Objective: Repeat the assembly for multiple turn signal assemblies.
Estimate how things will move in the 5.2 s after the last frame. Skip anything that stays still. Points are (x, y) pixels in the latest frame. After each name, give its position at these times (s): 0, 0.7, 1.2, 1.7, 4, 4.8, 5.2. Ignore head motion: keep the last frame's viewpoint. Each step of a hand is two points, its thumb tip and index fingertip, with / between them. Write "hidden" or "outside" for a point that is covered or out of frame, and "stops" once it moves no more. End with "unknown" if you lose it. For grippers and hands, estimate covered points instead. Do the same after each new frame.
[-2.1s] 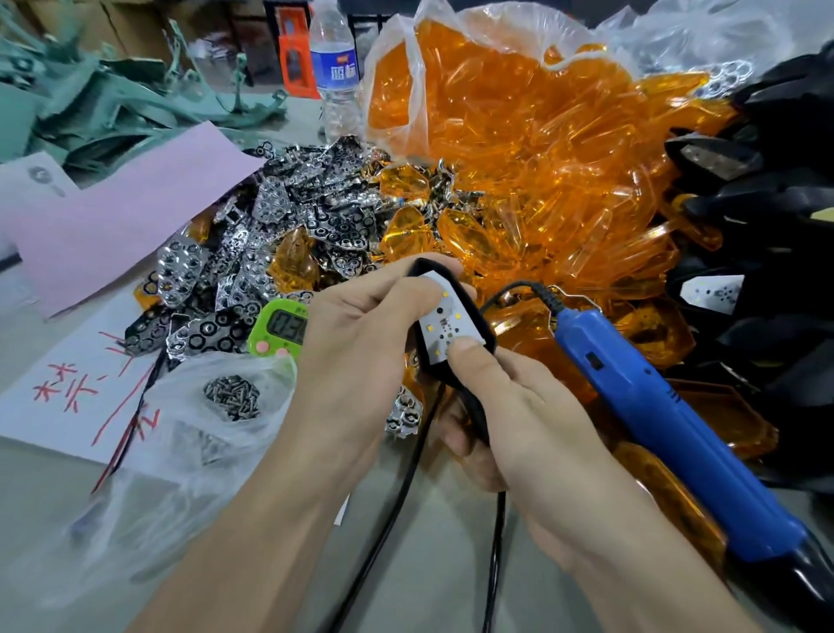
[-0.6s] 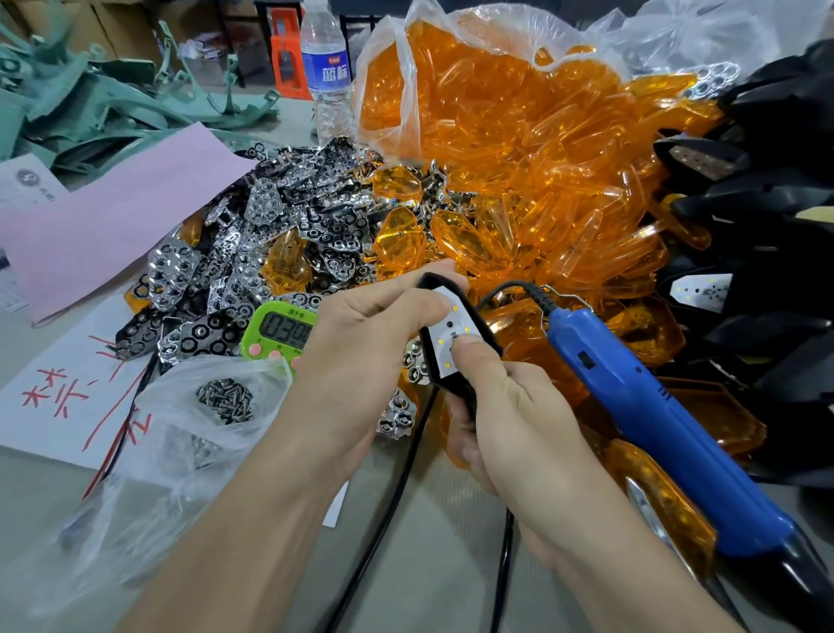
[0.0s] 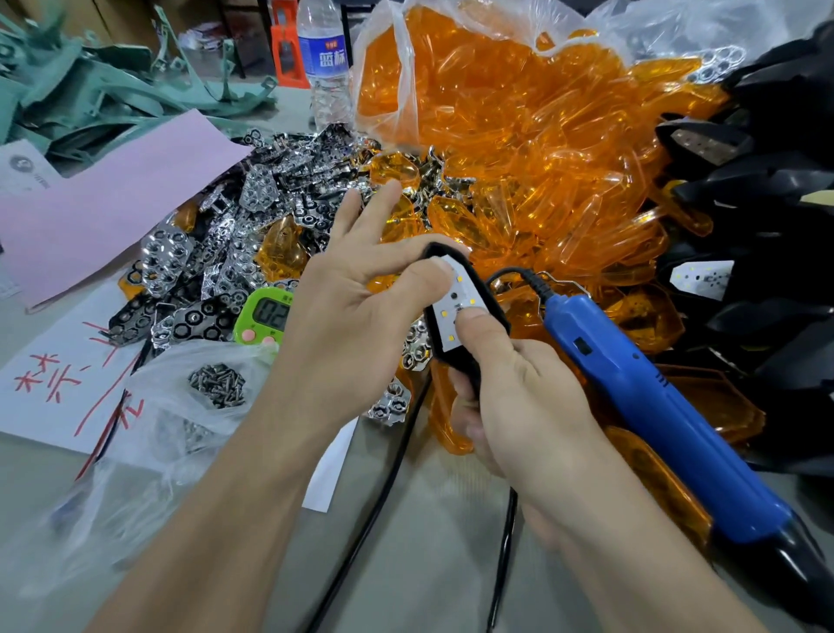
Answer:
black turn signal housing with LED board and cable: (460, 311) (471, 308) (470, 308) (476, 308) (487, 307) (494, 314) (492, 322)
chrome multi-hole reflector: hidden hidden hidden hidden (443, 273) (457, 287) (466, 298)
left hand: (445, 264)/(485, 246) (456, 263)/(486, 246) (453, 263)/(492, 253) (453, 261)/(494, 255) (448, 311)/(444, 247) (459, 319)/(451, 254) (466, 312)/(449, 244)
right hand: (457, 302)/(449, 392) (470, 307)/(467, 392) (472, 299)/(460, 397) (465, 296)/(466, 393) (473, 301)/(463, 395) (513, 292)/(463, 379) (522, 280)/(455, 367)

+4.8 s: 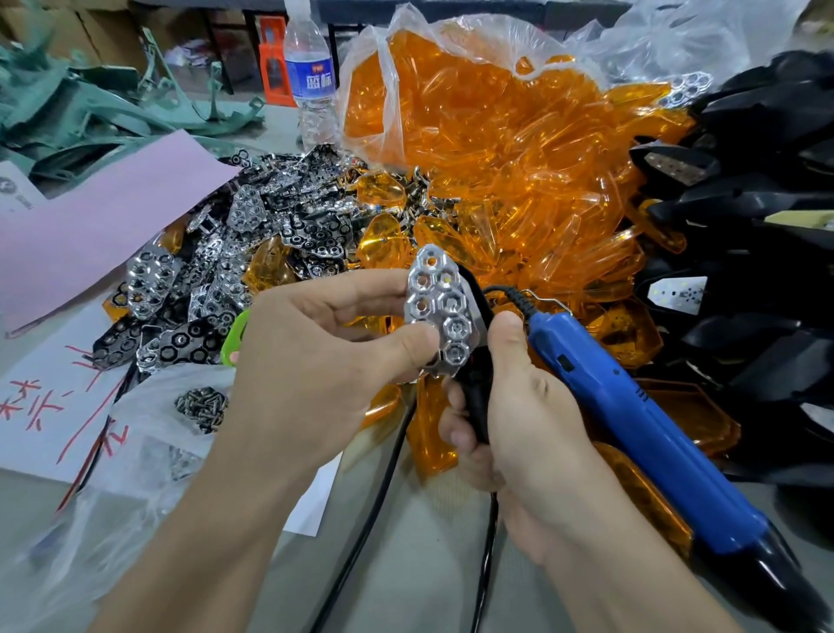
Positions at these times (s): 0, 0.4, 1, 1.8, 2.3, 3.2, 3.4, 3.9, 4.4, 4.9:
black turn signal housing with LED board and cable: (477, 333) (475, 341) (483, 338) (462, 358) (453, 366) (451, 374) (456, 355) (459, 364) (433, 347) (402, 369)
chrome multi-hole reflector: (440, 308) (449, 319) (461, 312) (445, 316) (442, 318) (435, 329) (442, 328) (448, 331) (422, 329) (398, 339)
left hand: (443, 339)/(433, 276) (449, 333)/(432, 267) (446, 327)/(433, 318) (444, 335)/(461, 289) (448, 344)/(454, 273) (419, 294)/(431, 241) (411, 295)/(432, 245) (431, 286)/(458, 235) (412, 275)/(412, 258) (392, 288)/(418, 297)
right hand: (495, 311)/(448, 398) (504, 300)/(440, 386) (519, 296)/(439, 392) (466, 302)/(428, 401) (477, 310)/(415, 380) (469, 314)/(430, 398) (460, 324)/(414, 388) unknown

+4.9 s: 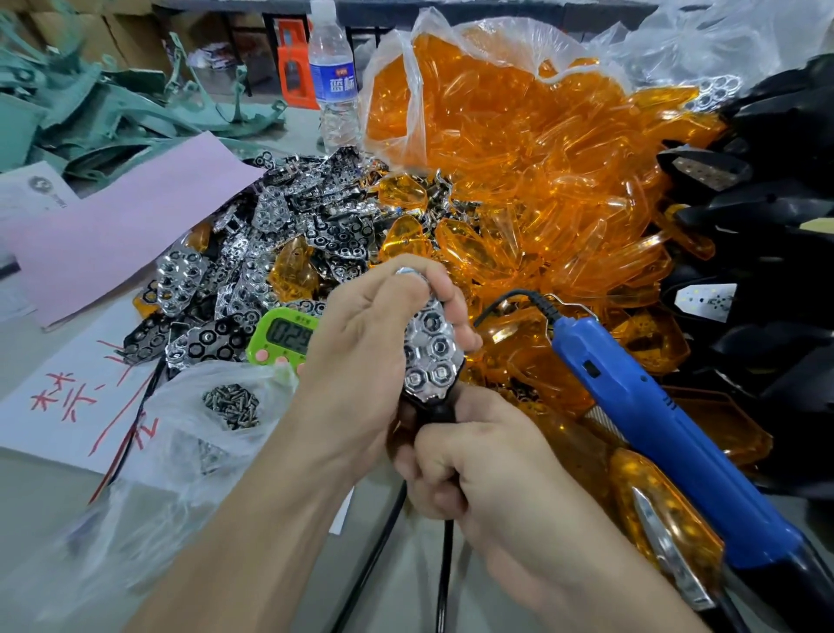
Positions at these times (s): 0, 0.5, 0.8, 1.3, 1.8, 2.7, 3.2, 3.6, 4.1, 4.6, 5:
black turn signal housing with LED board and cable: (433, 372) (409, 365) (402, 365) (405, 368) (407, 371) (436, 367) (441, 358) (483, 353) (479, 349) (479, 308) (466, 316)
chrome multi-hole reflector: (429, 342) (405, 336) (398, 337) (403, 340) (405, 341) (436, 342) (440, 339) (467, 325) (450, 336) (416, 298) (393, 384)
blue electric screwdriver: (678, 441) (678, 441) (615, 371) (606, 359) (565, 359) (653, 448) stops
left hand: (422, 291)/(450, 300) (403, 288)/(428, 292) (397, 287)/(420, 291) (403, 291)/(425, 296) (408, 290)/(430, 297) (433, 294)/(461, 301) (434, 294)/(473, 295) (441, 303)/(459, 276) (460, 292)/(389, 221) (381, 256)/(376, 233) (426, 292)/(462, 246)
right hand: (419, 498)/(403, 453) (405, 493)/(375, 439) (569, 370)/(591, 332) (573, 396)/(585, 331) (538, 382)/(543, 320) (430, 477)/(387, 424) (395, 399)/(399, 399) (439, 375)/(439, 371) (447, 375)/(446, 359) (454, 367)/(447, 362) (441, 387)/(448, 387)

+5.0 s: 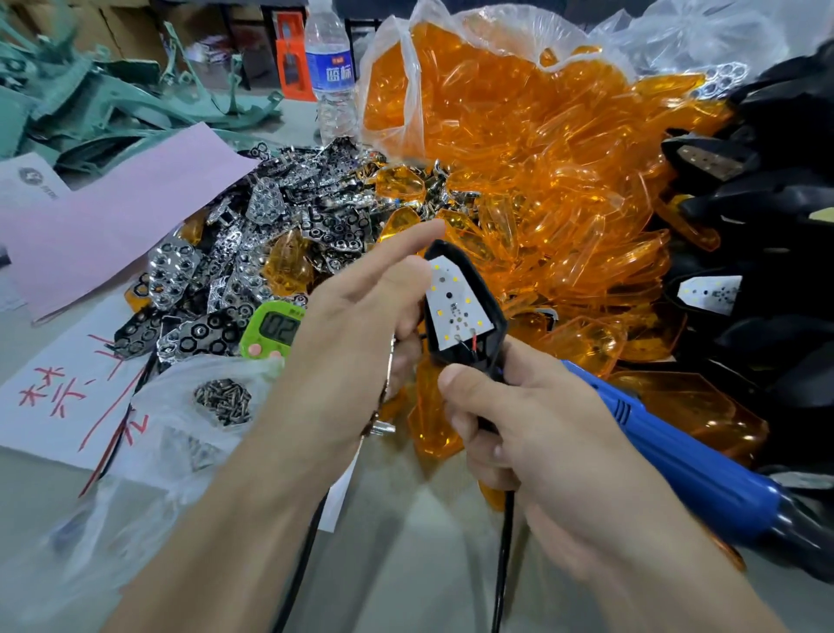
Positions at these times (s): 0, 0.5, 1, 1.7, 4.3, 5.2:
black turn signal housing with LED board and cable: (463, 308) (455, 334) (468, 342) (490, 331) (496, 344) (482, 352)
chrome multi-hole reflector: (387, 378) hidden hidden (388, 313) (467, 347) (471, 341)
left hand: (421, 283)/(458, 236) (444, 294)/(472, 283) (451, 303)/(484, 290) (466, 285)/(480, 255) (445, 322)/(451, 295) (474, 308)/(498, 292)
right hand: (437, 381)/(444, 381) (439, 343)/(418, 358) (454, 345)/(433, 358) (478, 327)/(481, 338) (554, 306)/(449, 374) (490, 301)/(461, 389)

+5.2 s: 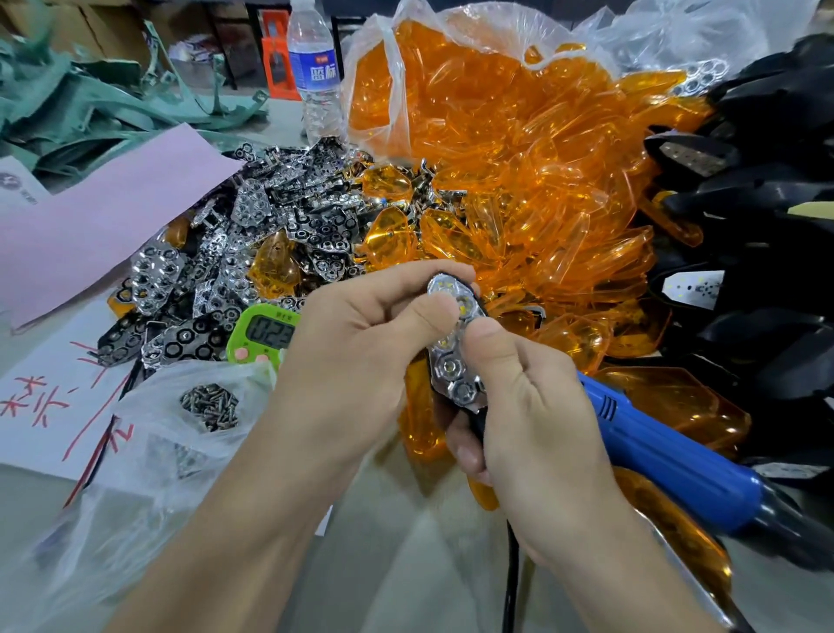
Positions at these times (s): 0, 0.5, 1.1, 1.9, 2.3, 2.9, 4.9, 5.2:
black turn signal housing with LED board and cable: (467, 352) (478, 344) (469, 337) (415, 351) (408, 345) (382, 342) (410, 345) (410, 337)
chrome multi-hole reflector: (455, 342) (470, 333) (462, 324) (410, 326) (406, 326) (381, 316) hidden hidden
amber lens with chrome strip: hidden hidden hidden (491, 458) (491, 458) (458, 433) (435, 329) (441, 342)
left hand: (458, 308)/(481, 292) (474, 313)/(507, 309) (466, 296)/(502, 311) (437, 310)/(446, 331) (431, 312)/(433, 315) (405, 302)/(407, 301) (455, 289)/(462, 310) (454, 283)/(468, 311)
right hand: (473, 302)/(446, 391) (495, 304)/(456, 382) (447, 329)/(436, 377) (611, 371)/(614, 415) (622, 534)/(655, 506) (491, 432)/(458, 419) unknown

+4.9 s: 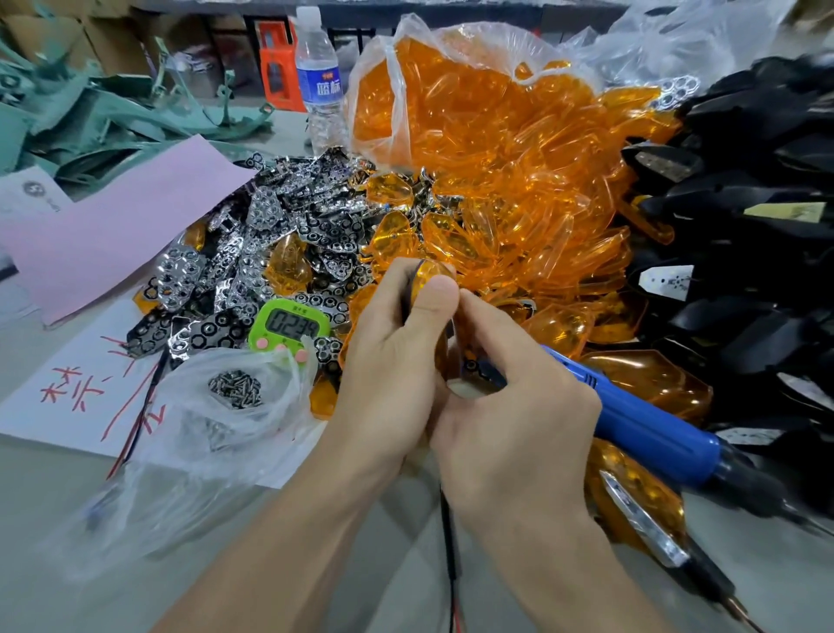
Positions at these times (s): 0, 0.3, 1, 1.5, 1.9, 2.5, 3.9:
black turn signal housing with LED board and cable: (417, 326) (417, 319) (448, 368) (463, 352) (472, 326) (482, 319) (440, 302)
amber lens with chrome strip: (438, 313) (443, 324) (440, 343) (443, 352) (447, 343) (453, 321) (463, 285)
left hand: (455, 277)/(461, 296) (454, 272)/(466, 297) (425, 279)/(470, 294) (434, 283)/(475, 325) (450, 300)/(485, 273) (476, 302)/(483, 269) (467, 324)/(465, 292)

